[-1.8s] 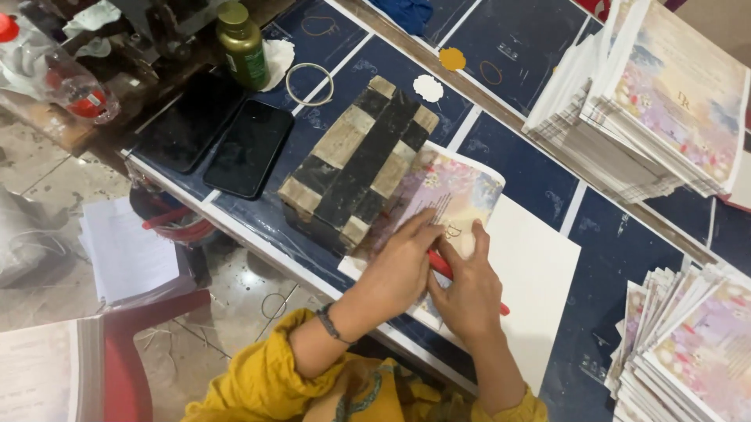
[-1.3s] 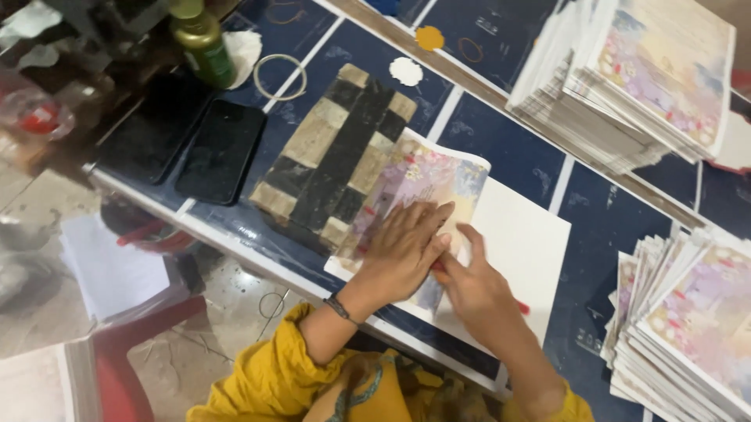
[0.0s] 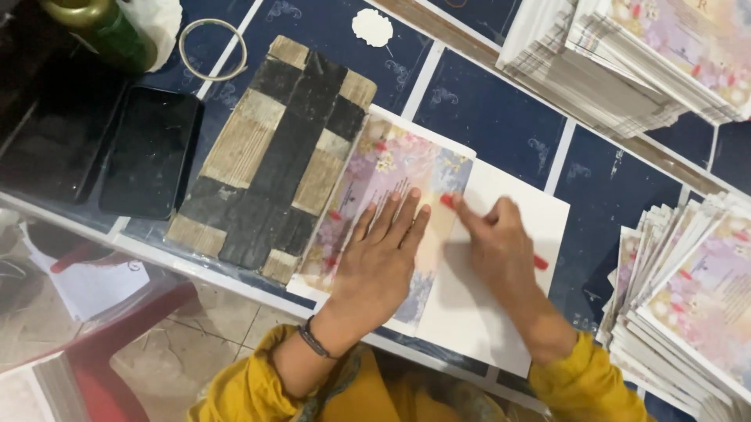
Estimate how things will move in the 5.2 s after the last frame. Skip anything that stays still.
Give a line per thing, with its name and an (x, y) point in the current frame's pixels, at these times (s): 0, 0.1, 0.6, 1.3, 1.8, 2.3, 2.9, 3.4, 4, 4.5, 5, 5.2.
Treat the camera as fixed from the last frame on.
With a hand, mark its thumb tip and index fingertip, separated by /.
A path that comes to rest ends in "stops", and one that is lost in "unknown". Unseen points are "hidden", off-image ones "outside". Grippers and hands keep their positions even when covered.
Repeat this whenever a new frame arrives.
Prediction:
red creasing tool: (493, 231) (502, 204) (466, 321) (524, 376) outside outside outside (639, 387) (608, 372) (606, 317) (612, 323) (527, 317)
floral invitation card: (385, 217) (385, 218) (388, 218) (463, 244) outside (749, 312) stops
floral invitation card: (493, 275) (493, 275) (493, 275) (493, 275) (493, 275) (493, 275) (493, 275) (493, 275) (440, 264) (432, 261) (436, 273) (474, 290)
left hand: (409, 258)/(425, 213) (409, 257)/(425, 213) (412, 261)/(427, 217) (448, 312)/(434, 325) outside (552, 312)/(532, 292) (545, 309)/(534, 294) (547, 318)/(549, 289) (552, 320)/(547, 316) (542, 324)/(549, 304) (526, 307)/(543, 299) (458, 277)/(490, 258)
right hand: (474, 221)/(455, 200) (482, 189)/(464, 168) (446, 314)/(417, 287) (480, 391)/(514, 327) outside outside (712, 404)/(699, 406) (610, 371)/(600, 358) (579, 359)/(570, 345) (578, 321)/(564, 291) (576, 315)/(572, 288) (501, 308)/(511, 264)

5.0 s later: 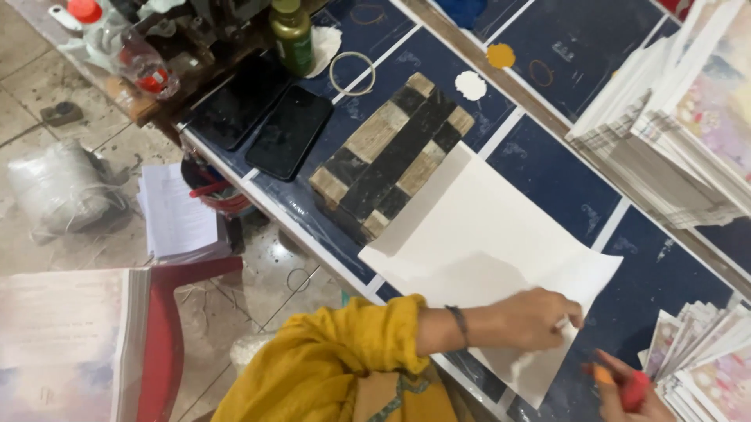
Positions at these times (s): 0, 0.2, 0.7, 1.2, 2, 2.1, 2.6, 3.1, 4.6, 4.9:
red creasing tool: (635, 390) (553, 337) (477, 264) (498, 280) (536, 266) (552, 243) (497, 378) (575, 373) outside outside
floral invitation card: (487, 264) (516, 271) (467, 225) (454, 226) (450, 224) (448, 223) (453, 226) (526, 227) outside outside
left hand: (554, 329)/(572, 328) (503, 276)/(533, 269) (436, 239)/(454, 214) (487, 249)/(485, 218) (468, 257)/(492, 229) (470, 254)/(492, 228) (464, 315)/(499, 257) (527, 302)/(520, 300) (530, 404)/(546, 393) (575, 344)/(568, 339)
right hand: (599, 373)/(600, 349) (532, 321)/(548, 289) (455, 257)/(470, 224) (449, 263)/(462, 235) (518, 248)/(509, 223) (531, 218)/(529, 198) (471, 369)/(450, 346) (530, 363)/(574, 328) outside (612, 404)/(625, 388)

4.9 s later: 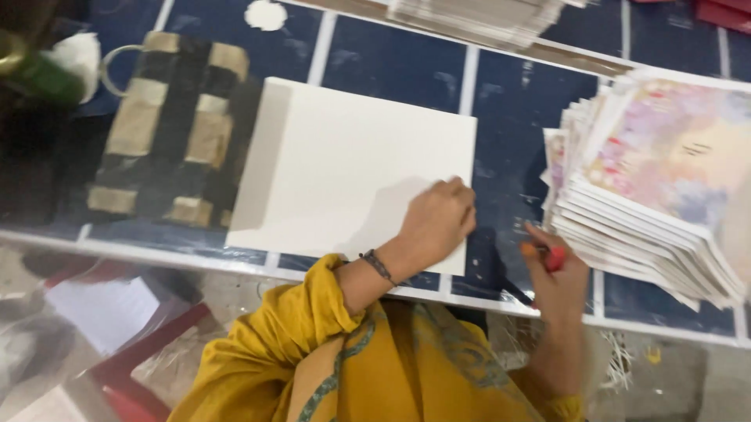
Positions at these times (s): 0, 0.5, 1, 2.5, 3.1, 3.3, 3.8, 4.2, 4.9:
red creasing tool: (554, 258) (517, 266) (473, 212) (502, 255) (351, 186) (336, 182) (332, 181) (335, 181) (382, 199)
floral invitation card: (354, 173) (354, 173) (353, 185) (352, 181) (295, 177) (287, 177) (288, 169) stops
left hand: (471, 213)/(466, 212) (442, 280)/(451, 222) (336, 268)/(332, 235) (463, 197)/(458, 188) (269, 195)/(278, 163) (288, 208)/(287, 172) (300, 178)/(307, 157) (327, 186)/(321, 155) (345, 195)/(347, 156)
right hand: (526, 244)/(531, 225) (497, 241)/(495, 227) (443, 219)/(465, 210) (503, 234)/(497, 217) (330, 201)/(342, 157) (319, 203)/(337, 164) (327, 204)/(335, 164) (330, 203)/(340, 163) (385, 217)/(381, 176)

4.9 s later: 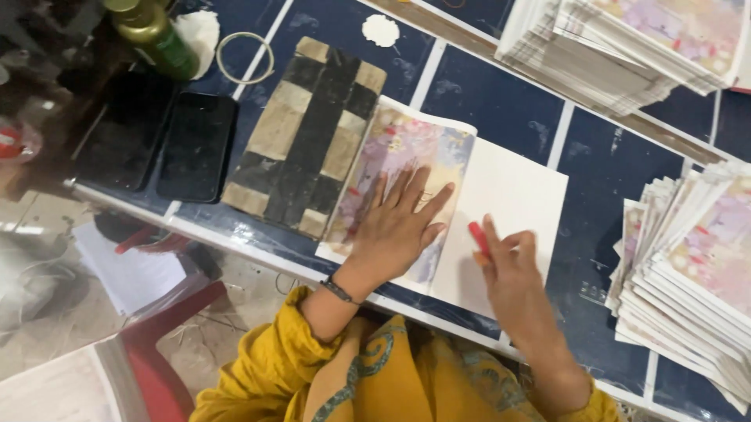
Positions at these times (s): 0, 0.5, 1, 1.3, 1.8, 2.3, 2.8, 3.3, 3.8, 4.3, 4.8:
red creasing tool: (480, 239) (491, 249) (484, 253) (509, 316) (590, 325) outside outside outside (489, 250) (437, 233) (481, 220)
floral invitation card: (401, 193) (401, 195) (399, 191) (396, 186) (536, 183) (665, 208) (726, 248) (735, 248) stops
floral invitation card: (507, 211) (507, 211) (507, 211) (507, 211) (507, 211) (507, 211) (507, 211) (507, 211) (453, 216) (385, 190) (390, 191)
left hand: (444, 227)/(453, 189) (426, 224)/(445, 191) (426, 226)/(442, 193) (413, 306)/(447, 237) (634, 349)/(602, 318) outside (582, 258)/(576, 262) (548, 267)/(543, 255) (403, 209)/(432, 190) (397, 211)/(413, 179) (443, 226)/(436, 183)
right hand: (478, 257)/(483, 217) (462, 227)/(476, 244) (438, 221)/(466, 242) (480, 323)/(485, 285) (533, 320)/(590, 269) outside outside (729, 354)/outside (466, 249)/(478, 208) (403, 227)/(412, 195) (487, 245)/(472, 207)

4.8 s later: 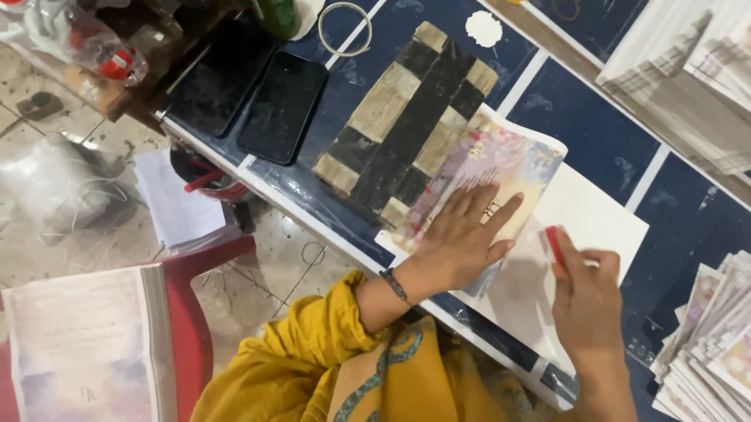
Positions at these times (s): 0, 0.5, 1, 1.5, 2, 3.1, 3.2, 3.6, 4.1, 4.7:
red creasing tool: (555, 249) (561, 264) (544, 288) (577, 342) outside (643, 346) (579, 307) (508, 249) (517, 252) (557, 274)
floral invitation card: (475, 199) (485, 198) (485, 205) (535, 232) outside outside stops
floral invitation card: (575, 229) (575, 229) (575, 229) (575, 229) (575, 229) (557, 256) (535, 230) (471, 198) (465, 196) (463, 200)
left hand: (513, 245)/(515, 200) (486, 240)/(511, 203) (491, 239)/(511, 201) (495, 313)/(510, 278) outside (561, 265)/(600, 248) (513, 235)/(546, 215) (462, 216)/(477, 181) (511, 225)/(503, 192) (489, 236)/(514, 199)
right hand: (554, 275)/(549, 233) (542, 248)/(526, 222) (506, 247)/(525, 263) (540, 343)/(564, 315) outside (614, 327)/(632, 299) (560, 295)/(580, 262) (475, 233)/(488, 202) (473, 240)/(484, 206) (530, 251)/(542, 255)

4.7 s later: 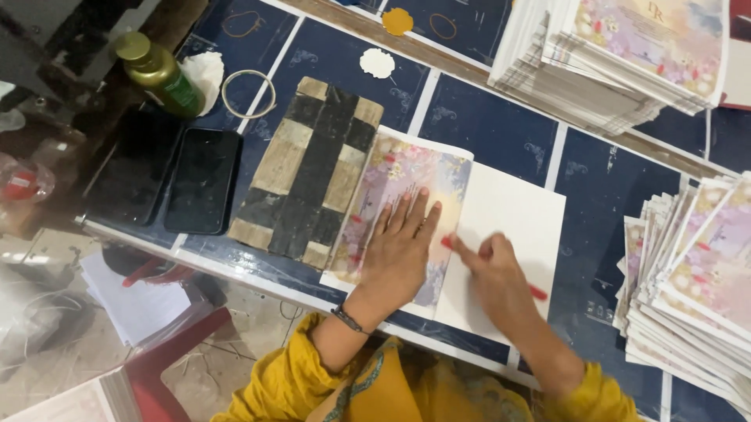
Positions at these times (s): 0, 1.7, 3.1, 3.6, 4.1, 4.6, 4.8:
red creasing tool: (494, 267) outside (513, 274) (444, 255) (456, 244) (492, 256) (502, 199)
floral invitation card: (399, 220) outside (717, 268) stops
floral invitation card: (505, 234) (505, 234) (456, 220) (402, 216) (399, 216) stops
left hand: (426, 248)/(438, 209) outside (433, 251)/(455, 221) (399, 242)/(409, 204) (435, 242)/(435, 208) (424, 246)/(437, 208) (423, 244)/(435, 208)
right hand: (465, 252)/(477, 253) outside (488, 273)/(504, 231) (403, 254)/(419, 211) (461, 259)/(452, 223) (468, 246)/(448, 221) (474, 183)/(464, 164)

